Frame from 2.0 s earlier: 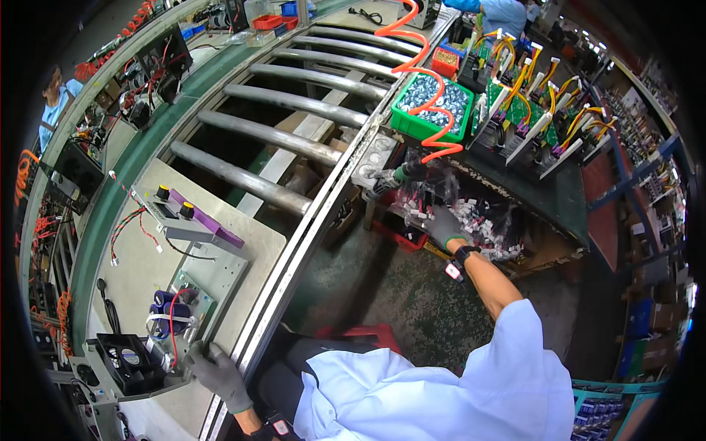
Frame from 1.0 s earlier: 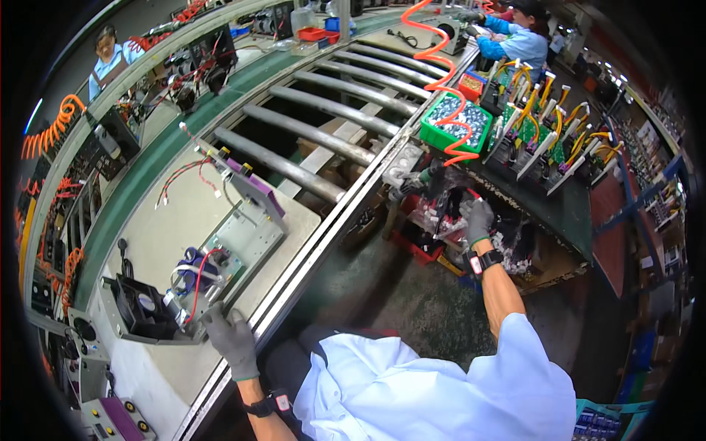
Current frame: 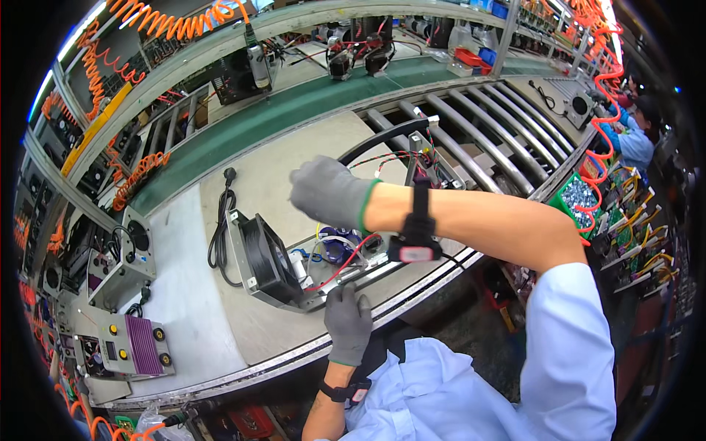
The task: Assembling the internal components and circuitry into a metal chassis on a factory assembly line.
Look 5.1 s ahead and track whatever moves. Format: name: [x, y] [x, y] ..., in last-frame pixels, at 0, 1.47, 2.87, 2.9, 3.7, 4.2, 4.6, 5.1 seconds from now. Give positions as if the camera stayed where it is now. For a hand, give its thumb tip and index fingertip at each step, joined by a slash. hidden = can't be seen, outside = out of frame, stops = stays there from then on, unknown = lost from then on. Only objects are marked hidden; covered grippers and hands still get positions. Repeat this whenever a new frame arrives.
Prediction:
black cable with white connectors: [381, 136] [413, 165] [334, 188] [336, 184] [368, 195] stops
green circuit board assembly: hidden hidden hidden hidden [632, 272] [633, 271] [617, 305] [509, 275]
left hand: [364, 298]/[354, 285] [366, 303]/[354, 288] [353, 294]/[344, 280] [351, 293]/[342, 279] [330, 290]/[322, 275] [371, 305]/[368, 289] [533, 340]/[530, 320] [521, 323]/[487, 292]
right hand: [306, 201]/[304, 199] [346, 233]/[347, 227] [329, 222]/[334, 214] [331, 224]/[334, 216] [638, 253]/[638, 258] [656, 267]/[648, 265] [660, 356]/[648, 364] [603, 347]/[584, 361]

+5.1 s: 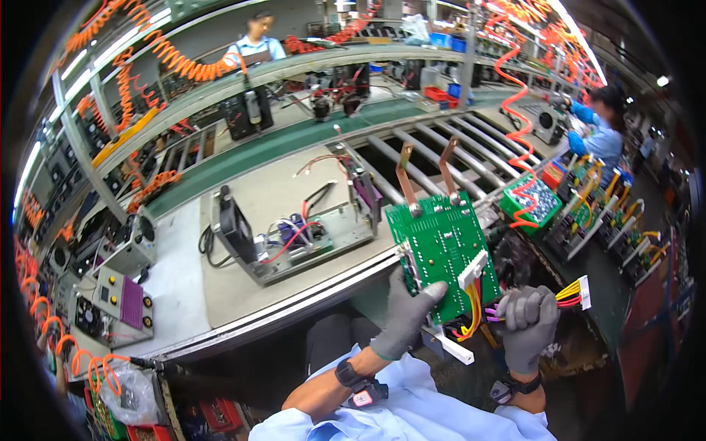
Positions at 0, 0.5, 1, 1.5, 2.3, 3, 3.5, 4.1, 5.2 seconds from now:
green circuit board assembly: [441, 254] [379, 168] [353, 196] [327, 199] [310, 218] [222, 179] [234, 171] [272, 176] [311, 178]
left hand: [442, 283]/[415, 264] [360, 223]/[352, 182] [323, 270]/[231, 234] [321, 270]/[325, 267] [230, 256]/[277, 238] [162, 266]/[201, 220] [172, 246]/[211, 220] [213, 220]/[239, 213] [287, 201]/[285, 206]
right hand: [545, 295]/[531, 320] [469, 253]/[445, 225] [423, 237]/[402, 225] [395, 242]/[374, 231] [355, 260]/[349, 235] [369, 204]/[376, 174] [338, 170]/[335, 153] [343, 150]/[342, 147] [362, 142]/[360, 140]

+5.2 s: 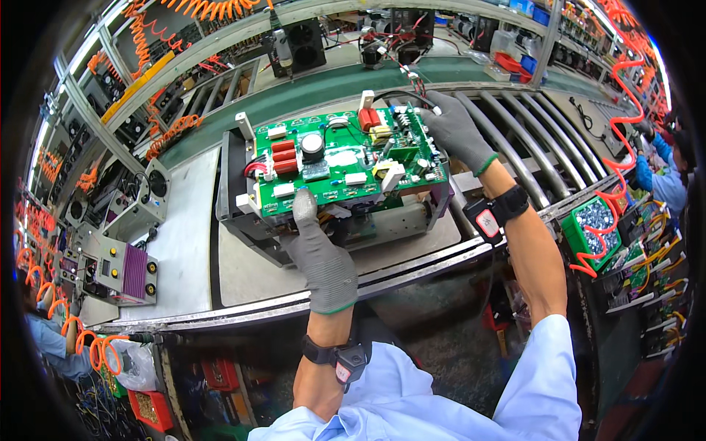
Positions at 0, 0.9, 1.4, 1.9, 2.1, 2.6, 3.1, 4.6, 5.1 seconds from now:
green circuit board assembly: [336, 160] [325, 140] [352, 157] [359, 169] [364, 165] [357, 167] [345, 175] [316, 187] [316, 187]
left hand: [296, 195]/[299, 193] [290, 173]/[304, 182] [311, 183]/[316, 198] [331, 188]/[327, 207] [340, 187]/[326, 210] [365, 210]/[354, 225] [325, 255]/[323, 259] [288, 264]/[284, 271] [211, 318]/[217, 315]
right hand: [417, 112]/[415, 107] [423, 110]/[419, 101] [428, 109]/[424, 106] [427, 111]/[427, 103] [430, 112]/[427, 107] [341, 197]/[334, 143] [342, 201]/[321, 147] [604, 223]/[608, 210] unknown

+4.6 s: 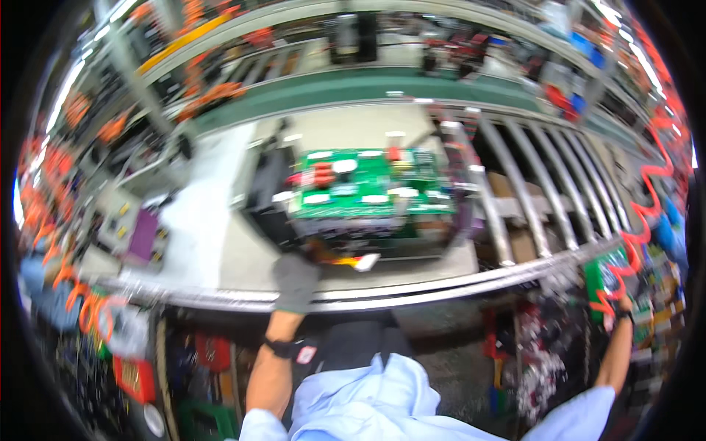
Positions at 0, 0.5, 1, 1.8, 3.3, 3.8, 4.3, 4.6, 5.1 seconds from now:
pneumatic ratchet wrench with orange hose: [151, 311] [151, 311] [159, 307] [243, 369] [375, 327] [385, 315] [399, 297] [393, 297] [391, 297]
left hand: [311, 258]/[305, 265] [217, 300]/[224, 298] [163, 306]/[162, 304] [215, 363]/[243, 364] [373, 333]/[381, 323] [387, 330]/[391, 322] [415, 298]/[413, 291] [421, 295]/[418, 287] [429, 291]/[427, 288]

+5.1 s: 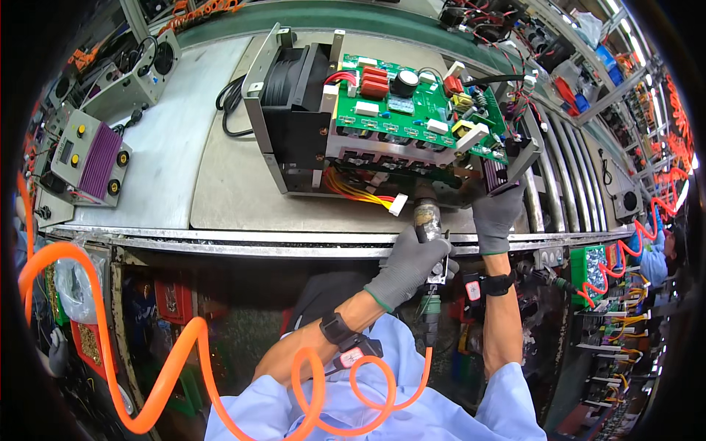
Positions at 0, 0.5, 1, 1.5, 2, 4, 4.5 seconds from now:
pneumatic ratchet wrench with orange hose: [431, 248] [437, 249] [440, 250] [432, 258] [414, 261] [447, 245] [430, 240]
left hand: [447, 244]/[441, 241] [452, 243]/[446, 239] [457, 245]/[447, 242] [448, 240]/[447, 240] [432, 260]/[430, 260] [453, 210]/[453, 217] [440, 200]/[445, 209]
right hand: [469, 179]/[512, 167] [473, 178]/[508, 165] [473, 176]/[509, 165] [490, 213]/[490, 201] [475, 211]/[465, 203] [451, 204]/[465, 193] [453, 201]/[464, 190]

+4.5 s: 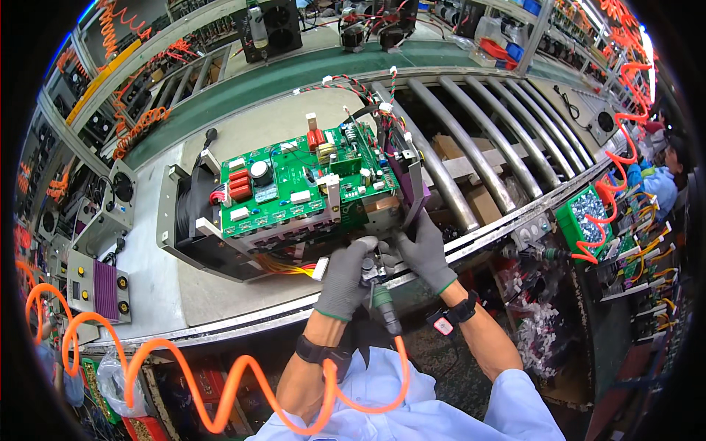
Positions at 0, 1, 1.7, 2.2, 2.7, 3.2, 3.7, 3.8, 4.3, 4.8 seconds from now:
open metal chassis with fan and blue capacitors: [292, 229] [292, 229] [292, 229] [292, 229] [292, 229] [282, 219] [436, 160] [482, 151] [571, 137] [571, 137]
beige pallet board: [284, 220] [284, 220] [284, 220] [284, 220] [263, 217] [283, 200] [376, 171] [402, 155] [517, 126] [517, 126]
green circuit board assembly: [298, 182] [298, 182] [298, 182] [298, 182] [298, 182] [300, 182] [464, 126] [508, 119] hidden hidden
pneumatic ratchet wrench with orange hose: [375, 278] [368, 268] [308, 370] [201, 385] [148, 356] hidden hidden hidden hidden [116, 345]
white pallet board: [141, 265] [141, 265] [141, 265] [141, 265] [141, 265] [141, 265] [141, 265] [141, 265] [121, 250] [120, 268]
open metal chassis with purple panel and yellow knobs: [93, 288] [93, 288] [93, 288] [93, 288] [93, 288] [93, 288] [93, 288] [93, 288] [88, 280] [72, 295]
open metal chassis with purple panel and power cord: [105, 213] [105, 213] [105, 213] [105, 213] [105, 213] [105, 213] [105, 213] [105, 213] [99, 215] [86, 230]
left hand: [370, 239]/[381, 244] [366, 229]/[371, 233] [326, 341]/[349, 349] [191, 376]/[197, 377] [144, 352]/[146, 353] [127, 333]/[135, 328] [124, 288]/[125, 297] [126, 286]/[127, 295] [134, 289]/[132, 292] [166, 300]/[151, 290]
right hand: [395, 228]/[404, 212] [393, 230]/[402, 214] [434, 221]/[437, 192] [254, 339]/[241, 317] [199, 325]/[194, 312] [191, 320]/[195, 312] [282, 285]/[298, 274] [329, 271]/[347, 262] [313, 344]/[314, 339] [340, 334]/[345, 340]

